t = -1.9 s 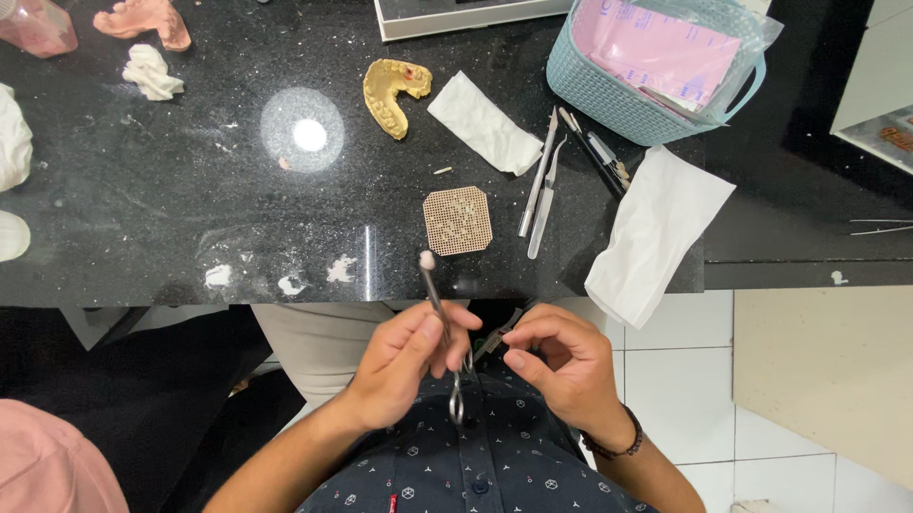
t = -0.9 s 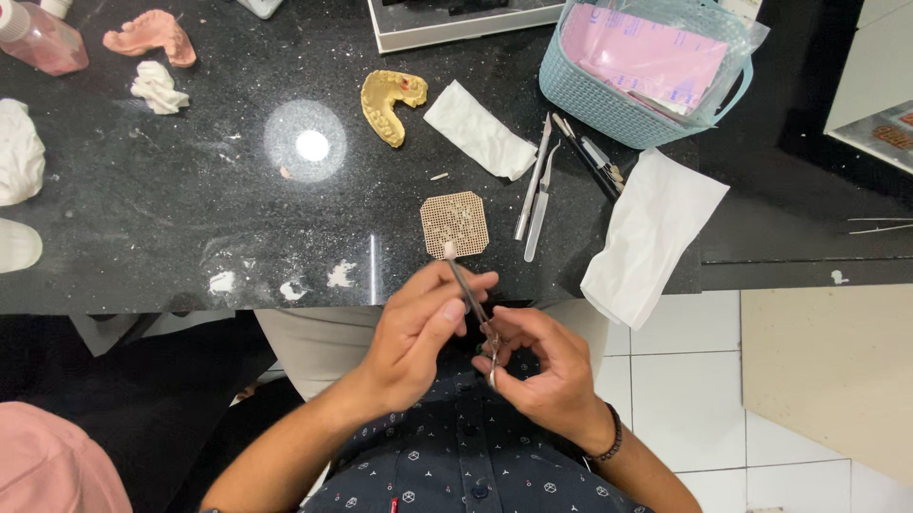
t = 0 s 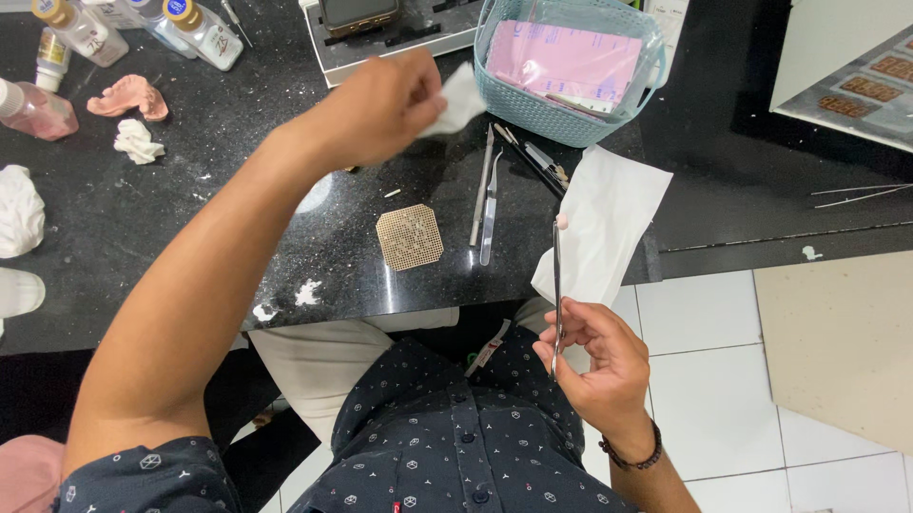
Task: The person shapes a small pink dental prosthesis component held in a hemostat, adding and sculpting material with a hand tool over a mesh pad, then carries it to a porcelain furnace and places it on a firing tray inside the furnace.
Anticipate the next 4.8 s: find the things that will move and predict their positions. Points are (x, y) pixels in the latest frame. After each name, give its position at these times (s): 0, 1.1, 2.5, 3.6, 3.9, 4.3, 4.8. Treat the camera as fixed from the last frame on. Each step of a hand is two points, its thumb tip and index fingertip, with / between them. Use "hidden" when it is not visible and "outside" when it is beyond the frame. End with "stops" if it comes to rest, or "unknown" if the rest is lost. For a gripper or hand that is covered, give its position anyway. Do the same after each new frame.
steel hemostat with small pink dental crown: (558, 296) (494, 317) (508, 333) (503, 316) (460, 311) (463, 309) (430, 312)
narrow folded white tissue: (455, 103) (396, 306) (395, 290) (365, 258) (348, 253) (350, 263) (350, 261)
left hand: (444, 107)/(430, 98) (395, 283)/(415, 281) (375, 279)/(411, 263) (356, 262)/(358, 221) (336, 266)/(318, 215) (348, 269)/(326, 238) (317, 289)/(303, 264)
right hand: (541, 344)/(566, 300) (499, 369)/(503, 314) (524, 384)/(523, 327) (519, 371)/(520, 318) (481, 364)/(474, 308) (485, 363)/(477, 308) (453, 360)/(444, 307)

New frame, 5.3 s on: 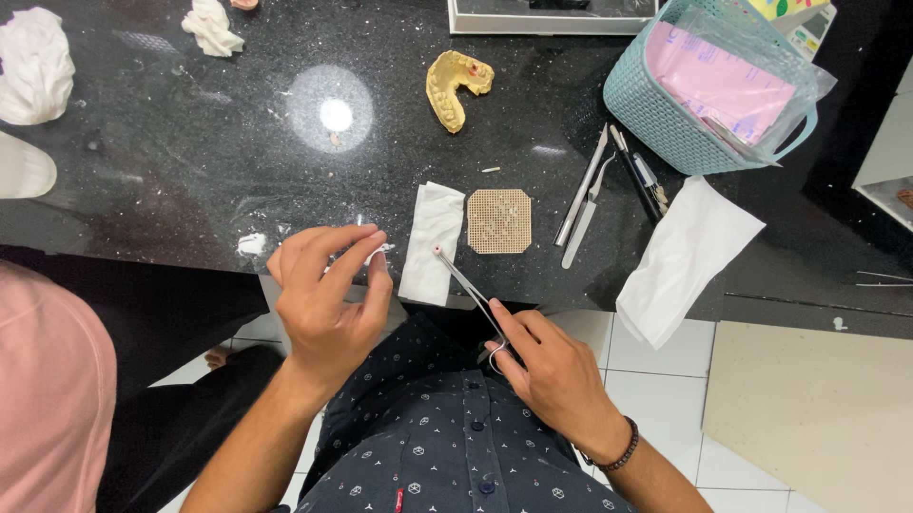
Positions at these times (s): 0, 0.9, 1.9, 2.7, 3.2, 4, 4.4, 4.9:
left hand: (380, 258)/(380, 236) (382, 251)/(384, 228) (427, 226)/(466, 192) (409, 239)/(459, 189) (413, 238)/(462, 191) (417, 240)/(465, 193) stops

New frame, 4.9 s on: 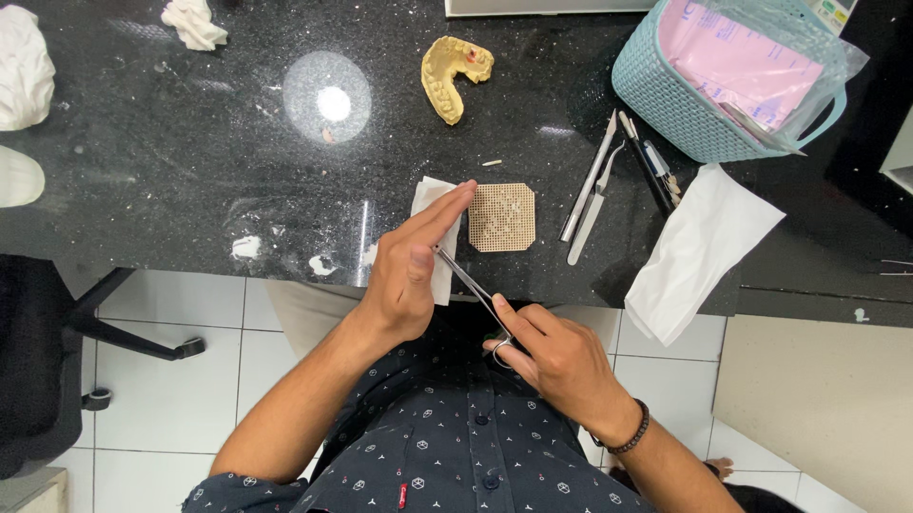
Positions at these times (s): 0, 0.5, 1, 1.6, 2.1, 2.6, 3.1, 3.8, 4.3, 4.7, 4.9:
left hand: (418, 247)/(466, 190) (420, 246)/(465, 188) (331, 256)/(414, 183) (472, 284)/(487, 281) (479, 279)/(491, 285) (480, 281)/(491, 289) (457, 288)/(463, 307) (410, 210)/(464, 158) (400, 222)/(467, 158) (369, 223)/(463, 157) (360, 233)/(457, 158)
right hand: (490, 355)/(493, 297) (507, 351)/(506, 298) (506, 346)/(518, 309) (502, 345)/(514, 310) (502, 346)/(508, 293) (507, 348)/(518, 308) (490, 349)/(501, 291) (482, 352)/(487, 291) stops

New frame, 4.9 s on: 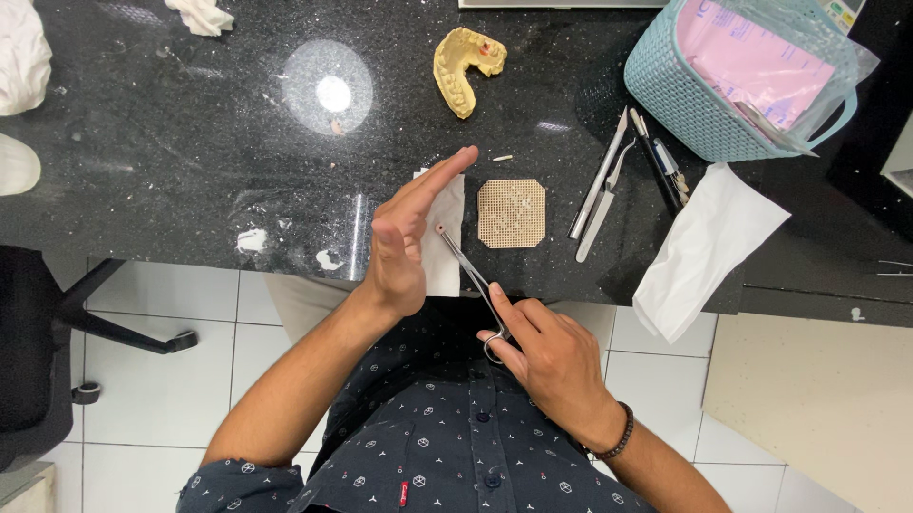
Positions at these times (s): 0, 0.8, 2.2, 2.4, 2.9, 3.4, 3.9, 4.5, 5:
steel hemostat with small pink dental crown: (479, 285) (480, 285) (482, 285) (491, 282) (530, 276) (538, 275) (538, 275) (573, 275) (611, 292)
left hand: (374, 228)/(465, 155) (384, 224)/(466, 157) (387, 223)/(466, 156) (386, 223)/(466, 155) (386, 224)/(464, 156) (388, 223)/(464, 157) (389, 224)/(463, 158) (428, 254)/(469, 162) (442, 260)/(471, 164)
right hand: (485, 346)/(491, 287) (483, 348)/(492, 287) (484, 345)/(496, 288) (491, 345)/(506, 287) (523, 339)/(547, 283) (528, 340)/(553, 284) (528, 340)/(552, 284) (556, 341)/(587, 284) (592, 356)/(631, 297)

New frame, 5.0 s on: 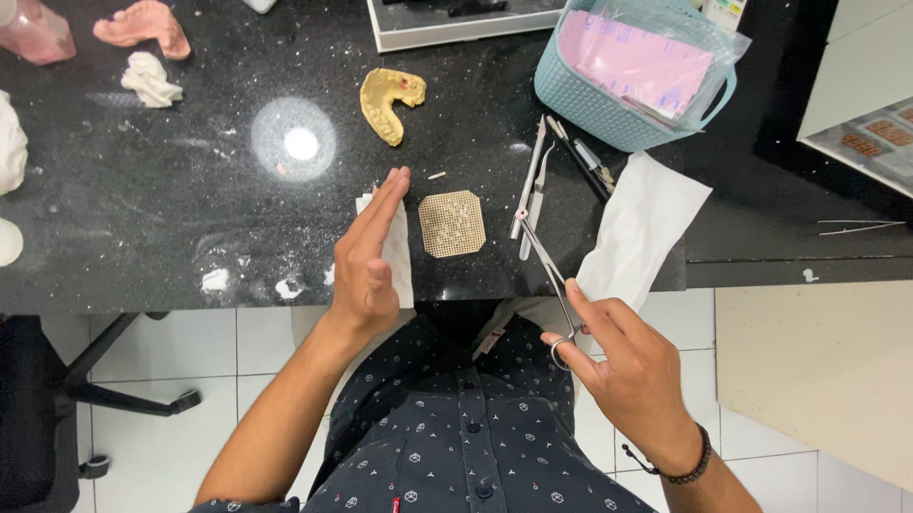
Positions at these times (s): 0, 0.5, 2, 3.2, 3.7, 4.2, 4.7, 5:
steel hemostat with small pink dental crown: (553, 278) (584, 263) (761, 266) outside outside outside outside outside
left hand: (372, 262)/(405, 179) (371, 267)/(403, 180) (726, 34)/(749, 47) outside outside outside outside outside
right hand: (548, 342)/(571, 280) (571, 326)/(598, 264) (742, 346)/(791, 276) outside outside outside outside outside

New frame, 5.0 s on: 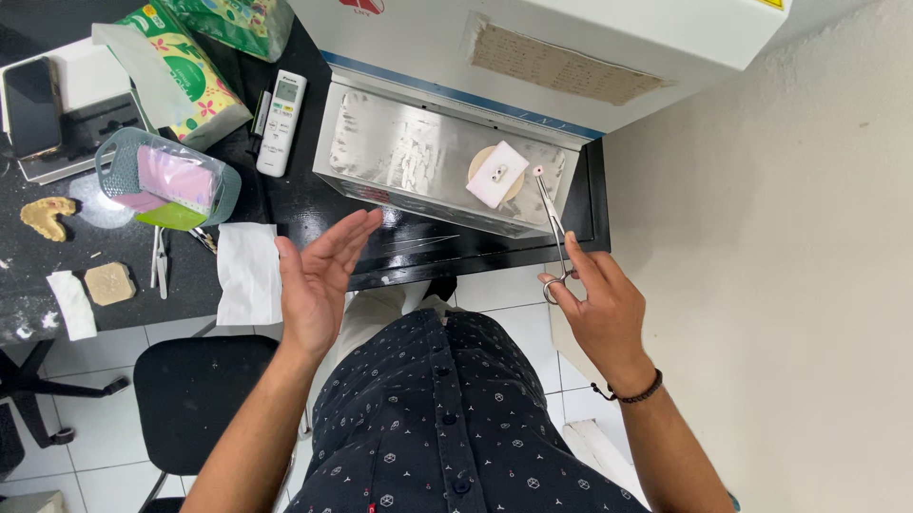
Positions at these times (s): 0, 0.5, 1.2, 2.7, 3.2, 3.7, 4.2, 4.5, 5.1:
steel hemostat with small pink dental crown: (556, 228) (550, 219) (550, 229) (537, 228) (518, 243) (505, 248) stops
left hand: (277, 239)/(367, 217) (357, 245)/(414, 222) (504, 264)/(474, 200) (501, 248)/(474, 182) (432, 276)/(429, 279) (390, 302)/(387, 305) (387, 298)/(384, 301) (388, 295)/(386, 299) (407, 280)/(400, 275)
right hand: (541, 280)/(566, 235) (539, 269)/(560, 226) (542, 279)/(561, 235) (537, 275)/(548, 229) (507, 291)/(529, 247) (492, 291)/(513, 250) (492, 283)/(513, 242) (493, 282)/(514, 239) (500, 290)/(520, 246)

